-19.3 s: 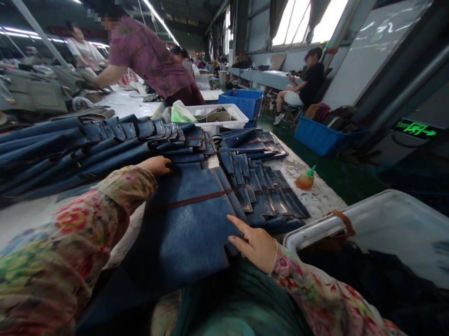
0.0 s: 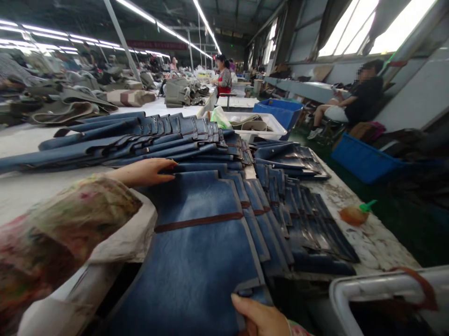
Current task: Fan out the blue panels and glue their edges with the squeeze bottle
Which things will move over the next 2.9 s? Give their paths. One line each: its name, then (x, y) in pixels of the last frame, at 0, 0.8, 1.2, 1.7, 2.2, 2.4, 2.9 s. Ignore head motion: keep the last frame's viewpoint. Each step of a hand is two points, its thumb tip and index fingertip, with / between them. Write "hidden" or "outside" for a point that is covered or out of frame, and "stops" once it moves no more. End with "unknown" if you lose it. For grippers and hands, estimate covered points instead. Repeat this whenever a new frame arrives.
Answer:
blue leather panel with brown stripe: (196, 247) (199, 236) (200, 231) (210, 232) (206, 235) (199, 233) (188, 230)
left hand: (171, 178)/(176, 167) (183, 168)/(186, 167) (186, 174)/(190, 170) (186, 177)/(192, 170) (186, 176)/(191, 172) (186, 174)/(191, 170) (183, 171)/(188, 170)
right hand: (232, 297)/(218, 293) (236, 280)/(209, 293) outside (186, 299)/(179, 314) (178, 302)/(169, 305) (172, 291)/(161, 296) (172, 287)/(139, 319)

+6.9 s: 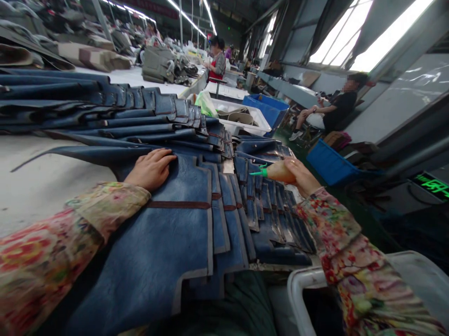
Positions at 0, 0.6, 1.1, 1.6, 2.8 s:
squeeze glue bottle with green nozzle: (279, 172) (264, 167) (258, 167) (258, 167) (264, 186)
right hand: (283, 160)/(283, 158) (267, 156)/(267, 156) (260, 158)/(261, 157) (259, 160)/(260, 155) (265, 180)/(263, 173)

